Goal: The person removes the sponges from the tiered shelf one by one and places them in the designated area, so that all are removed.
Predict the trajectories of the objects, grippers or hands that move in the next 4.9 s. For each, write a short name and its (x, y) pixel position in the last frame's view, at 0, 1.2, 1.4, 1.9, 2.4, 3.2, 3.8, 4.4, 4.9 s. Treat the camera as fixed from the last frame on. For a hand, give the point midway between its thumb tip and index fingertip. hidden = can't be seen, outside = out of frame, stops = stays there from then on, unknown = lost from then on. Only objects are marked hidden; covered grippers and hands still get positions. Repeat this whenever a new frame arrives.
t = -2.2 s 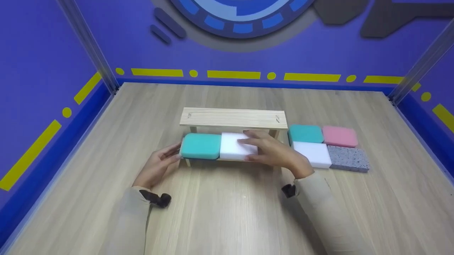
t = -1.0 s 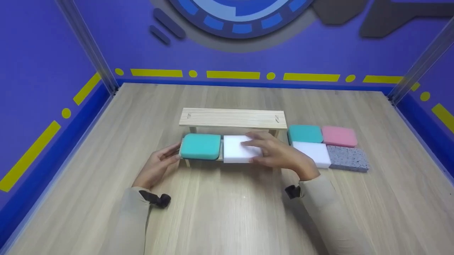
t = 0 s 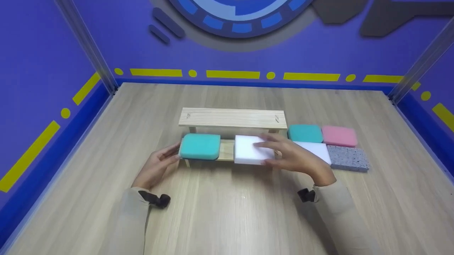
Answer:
white rectangular sponge: (254, 149) (273, 155) (277, 156) (287, 159) (294, 163) (305, 165) (313, 169) (314, 173) (314, 174)
right hand: (262, 157) (283, 162) (287, 164) (296, 166) (303, 169) (314, 172) (320, 176) (321, 180) (320, 181)

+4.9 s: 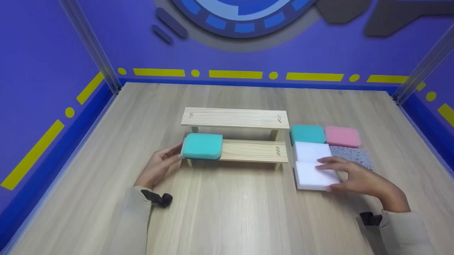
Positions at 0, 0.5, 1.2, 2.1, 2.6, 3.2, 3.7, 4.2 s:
right hand: (323, 182) (322, 182) (323, 183) (321, 173) (315, 161) (297, 151) (277, 146) (258, 144)

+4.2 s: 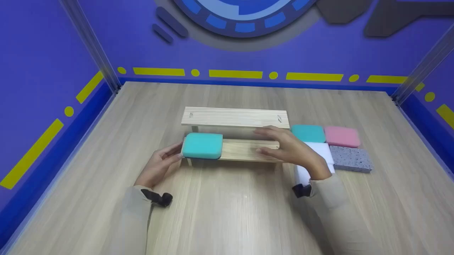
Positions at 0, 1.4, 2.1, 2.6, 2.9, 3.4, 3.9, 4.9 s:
right hand: (258, 144) (222, 146) (210, 150) (208, 151) (208, 150) (209, 152) (210, 152) (214, 153)

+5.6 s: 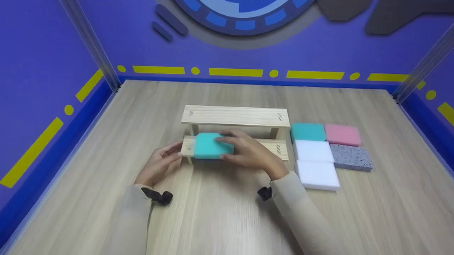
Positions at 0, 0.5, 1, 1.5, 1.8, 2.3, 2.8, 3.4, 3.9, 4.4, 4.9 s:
teal scouring sponge: (214, 145) (223, 146) (234, 147) (246, 147) (253, 147) (265, 148) (276, 148) (289, 149) (300, 149) (312, 151) (323, 153)
right hand: (221, 151) (230, 151) (241, 152) (253, 153) (260, 153) (272, 154) (284, 155) (297, 156) (309, 156) (320, 159) (331, 161)

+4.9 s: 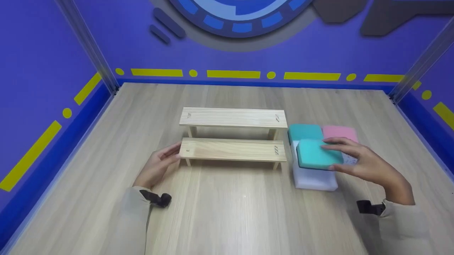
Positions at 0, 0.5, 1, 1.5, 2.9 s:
teal scouring sponge: (320, 154) (330, 157) (341, 160) (353, 166) (358, 177)
right hand: (328, 161) (338, 164) (348, 166) (360, 170) (362, 179)

